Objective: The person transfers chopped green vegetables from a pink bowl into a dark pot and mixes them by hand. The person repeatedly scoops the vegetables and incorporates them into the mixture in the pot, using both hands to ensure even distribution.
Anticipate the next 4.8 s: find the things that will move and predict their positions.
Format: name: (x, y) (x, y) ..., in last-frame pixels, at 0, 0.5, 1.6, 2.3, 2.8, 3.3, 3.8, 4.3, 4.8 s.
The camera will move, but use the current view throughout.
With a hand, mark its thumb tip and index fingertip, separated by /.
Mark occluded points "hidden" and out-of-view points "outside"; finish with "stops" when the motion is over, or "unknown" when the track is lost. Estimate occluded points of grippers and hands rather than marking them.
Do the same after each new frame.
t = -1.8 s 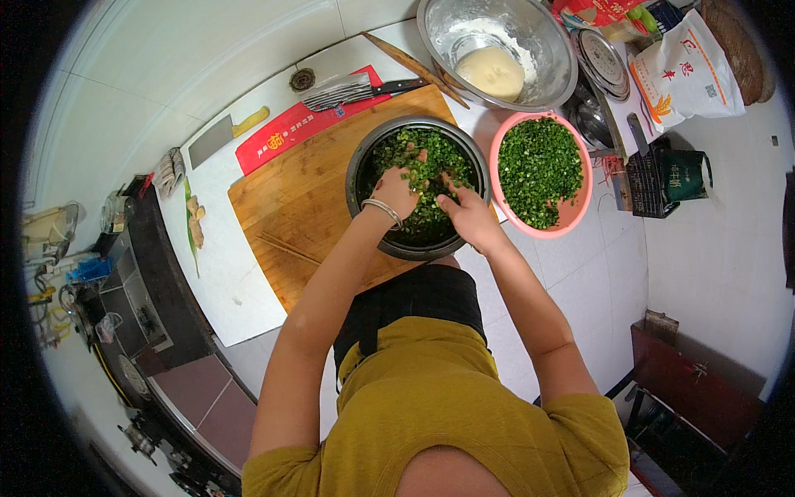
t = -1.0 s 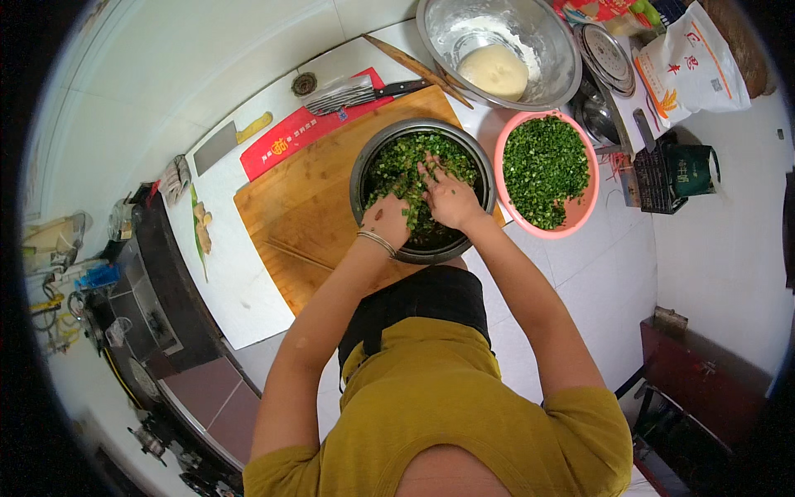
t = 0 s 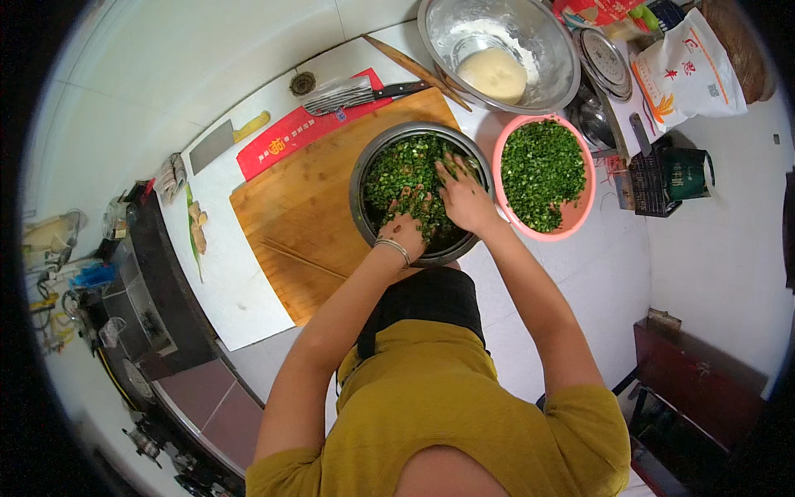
chopped green vegetable mixture: (415, 185) (421, 187) (422, 196) (429, 190) (423, 187) (427, 195) (431, 191) (429, 194) (425, 196)
left hand: (414, 239)/(413, 230) (400, 226)/(394, 227) (382, 182)/(389, 191) (409, 204)/(408, 201) (430, 219)/(422, 219) (405, 211)/(397, 211) (392, 180)/(405, 182) (390, 199)/(395, 190) (395, 181)/(394, 178)
right hand: (444, 192)/(442, 166) (447, 212)/(443, 184) (404, 165)/(403, 160) (432, 220)/(431, 213) (447, 175)/(456, 168) (439, 167)/(440, 168) (407, 225)/(412, 199) (419, 205)/(423, 188) (452, 154)/(445, 159)

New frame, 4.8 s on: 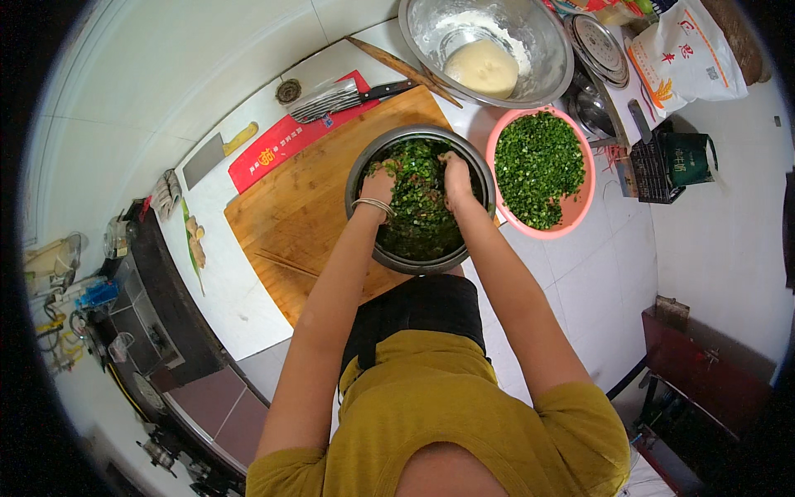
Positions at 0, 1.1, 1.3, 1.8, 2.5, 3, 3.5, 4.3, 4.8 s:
chopped green vegetable mixture: (419, 198) (418, 178) (416, 189) (417, 185) stops
left hand: (387, 184)/(387, 181) (408, 203)/(408, 193) (391, 201)/(391, 199) (376, 171)/(388, 174) (414, 223)/(407, 212) (403, 213)/(399, 214) (404, 205)/(406, 195) (407, 209)/(402, 209) (397, 239)/(406, 220)
right hand: (444, 153)/(437, 159) (418, 220)/(422, 213) (423, 171)/(428, 161) (404, 134)/(405, 139) (431, 218)/(428, 207) (423, 206)/(426, 202) (438, 210)/(439, 196) (441, 238)/(440, 237) (444, 215)/(433, 203)

